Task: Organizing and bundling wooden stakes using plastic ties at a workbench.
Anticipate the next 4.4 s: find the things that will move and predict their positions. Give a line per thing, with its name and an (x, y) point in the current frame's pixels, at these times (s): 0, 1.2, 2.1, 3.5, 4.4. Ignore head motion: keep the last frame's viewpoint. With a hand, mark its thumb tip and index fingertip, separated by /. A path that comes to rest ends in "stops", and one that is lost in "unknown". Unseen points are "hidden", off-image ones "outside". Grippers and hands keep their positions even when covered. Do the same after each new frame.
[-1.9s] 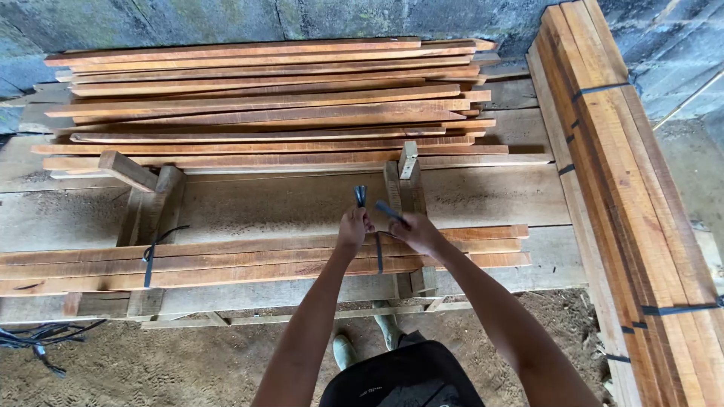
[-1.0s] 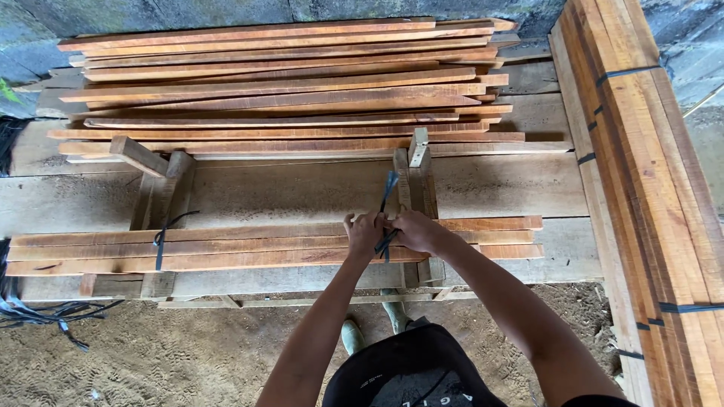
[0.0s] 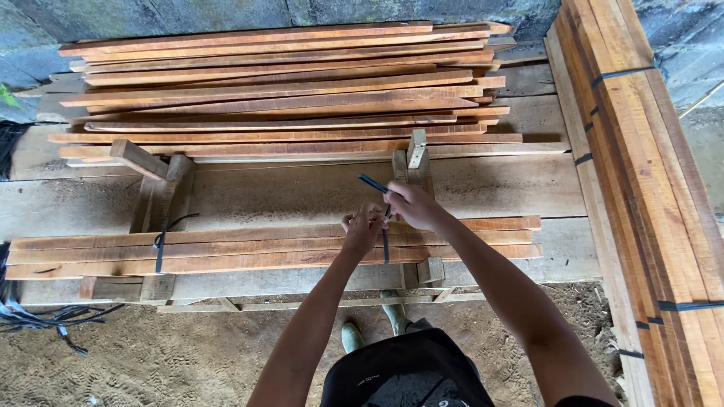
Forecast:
right hand: (389, 193)/(385, 188) (386, 222)/(380, 216) (384, 222)/(384, 220) (380, 217)/(381, 221) (389, 200)/(390, 204)

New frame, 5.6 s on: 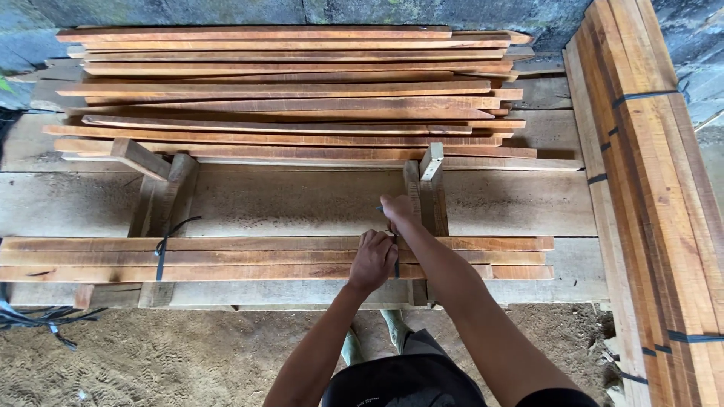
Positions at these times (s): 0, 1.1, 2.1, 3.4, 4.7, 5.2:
tied bundle of wooden stakes: (275, 258) (275, 258) (275, 258) (226, 252) (246, 241) (235, 244)
black plastic tie: (395, 243) (397, 217) (397, 217) (397, 217) (407, 223) (397, 225)
left hand: (396, 244)/(392, 254) (339, 221)/(325, 202) (348, 224)/(336, 199) (248, 260)/(233, 207) (250, 216)/(244, 200) (259, 208)/(241, 182)
right hand: (386, 197)/(387, 212) (386, 222)/(398, 202) (396, 217)/(403, 201) (342, 252)/(348, 204) (342, 220)/(360, 201) (311, 215)/(332, 184)

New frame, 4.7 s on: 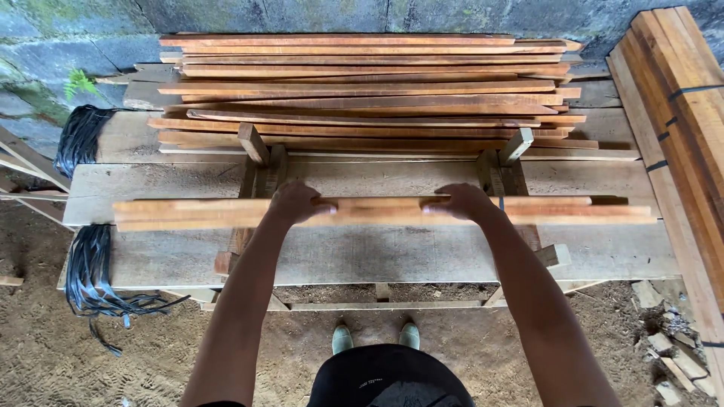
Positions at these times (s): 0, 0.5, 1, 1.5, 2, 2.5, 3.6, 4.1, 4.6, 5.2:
tied bundle of wooden stakes: (382, 210) (382, 207) (383, 206) (381, 204) (368, 204) (367, 202) (373, 205) (380, 198) (383, 198) (388, 199)
left hand: (332, 209)/(320, 196) (345, 200)/(326, 176) (334, 223)/(330, 182) (317, 223)/(310, 191) (322, 214)/(299, 190) (321, 213)/(299, 190) (434, 218)/(429, 186) (464, 218)/(451, 183) (482, 215)/(488, 180) (486, 214)/(488, 181)
right hand: (426, 209)/(434, 195) (396, 205)/(412, 177) (421, 219)/(414, 177) (447, 220)/(449, 186) (434, 214)/(438, 190) (424, 215)/(435, 186) (532, 219)/(528, 181) (545, 214)/(550, 182) (553, 212)/(541, 177) (540, 210)/(547, 184)

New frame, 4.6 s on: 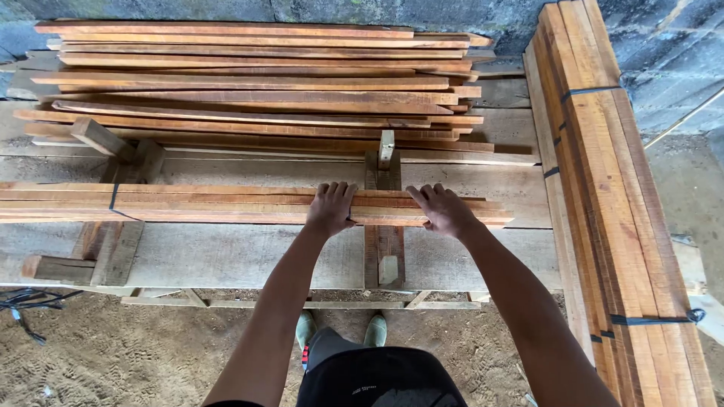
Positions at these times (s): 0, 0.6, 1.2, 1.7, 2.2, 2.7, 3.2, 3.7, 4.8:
tied bundle of wooden stakes: (235, 205) (239, 205) (233, 204) (233, 208) (241, 210) (250, 212) (248, 212) (249, 211) (217, 201)
black plastic tie: hidden hidden hidden (351, 213) (355, 207) (350, 207) (350, 207) (353, 209) (276, 199)
left hand: (349, 225)/(352, 188) (352, 223)/(352, 189) (351, 223)/(350, 189) (348, 226)/(352, 192) (240, 225)/(233, 191) (221, 231)/(198, 196) (220, 228)/(197, 196) (224, 230)/(200, 196) (74, 216)/(80, 182)
right hand: (428, 223)/(412, 186) (410, 221)/(422, 194) (405, 222)/(416, 189) (353, 234)/(364, 194) (356, 228)/(366, 193) (294, 229)/(307, 196) (296, 230)/(309, 196) (296, 229)/(309, 195) (127, 217)/(155, 184)

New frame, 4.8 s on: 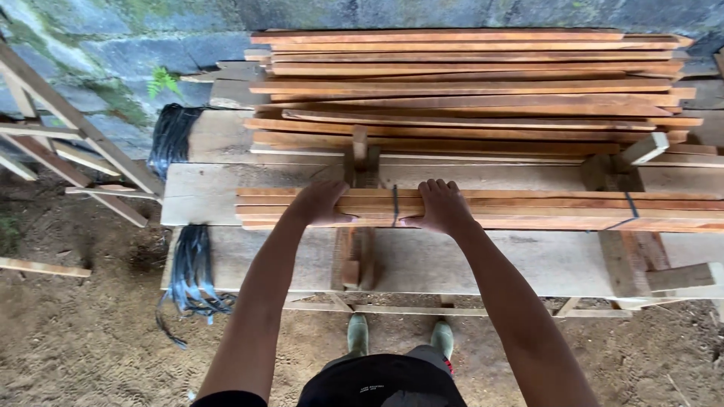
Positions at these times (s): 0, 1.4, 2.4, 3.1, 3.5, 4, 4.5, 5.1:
black plastic tie: (631, 208) (618, 206) (621, 209) (618, 213) (620, 211) (616, 207) (616, 205) (628, 206)
left hand: (347, 223)/(346, 191) (299, 197)/(295, 186) (230, 195)/(253, 185) (231, 202)/(255, 195) (248, 195)/(257, 198) (273, 190)/(269, 169) (318, 196)/(308, 189) (338, 198)/(318, 191)
right hand: (404, 224)/(423, 192) (387, 220)/(402, 186) (326, 226)/(343, 192) (320, 223)/(343, 196) (327, 222)/(347, 194) (317, 220)/(336, 188) (355, 224)/(359, 186) (473, 225)/(480, 189)

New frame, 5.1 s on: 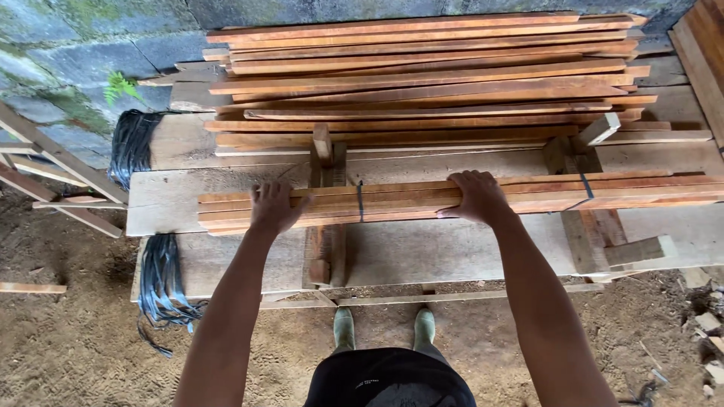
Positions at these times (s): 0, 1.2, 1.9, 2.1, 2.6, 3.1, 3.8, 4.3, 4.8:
tied bundle of wooden stakes: (475, 198) (456, 188) (449, 190) (454, 185) (455, 192) (455, 193) (446, 170) stops
black plastic tie: (587, 188) (577, 177) (568, 179) (570, 174) (573, 180) (572, 181) (555, 164) stops
left hand: (307, 199)/(288, 193) (388, 204)/(364, 176) (379, 208)/(358, 177) (410, 204)/(387, 174) (415, 210)/(387, 183) (412, 205)/(396, 174) (402, 182)/(384, 158) stops
right hand: (443, 216)/(448, 180) (444, 205)/(440, 166) (492, 202)/(511, 171) (493, 199)/(509, 166) (497, 206)/(509, 177) (499, 202)/(499, 164) (490, 174)/(508, 148) stops

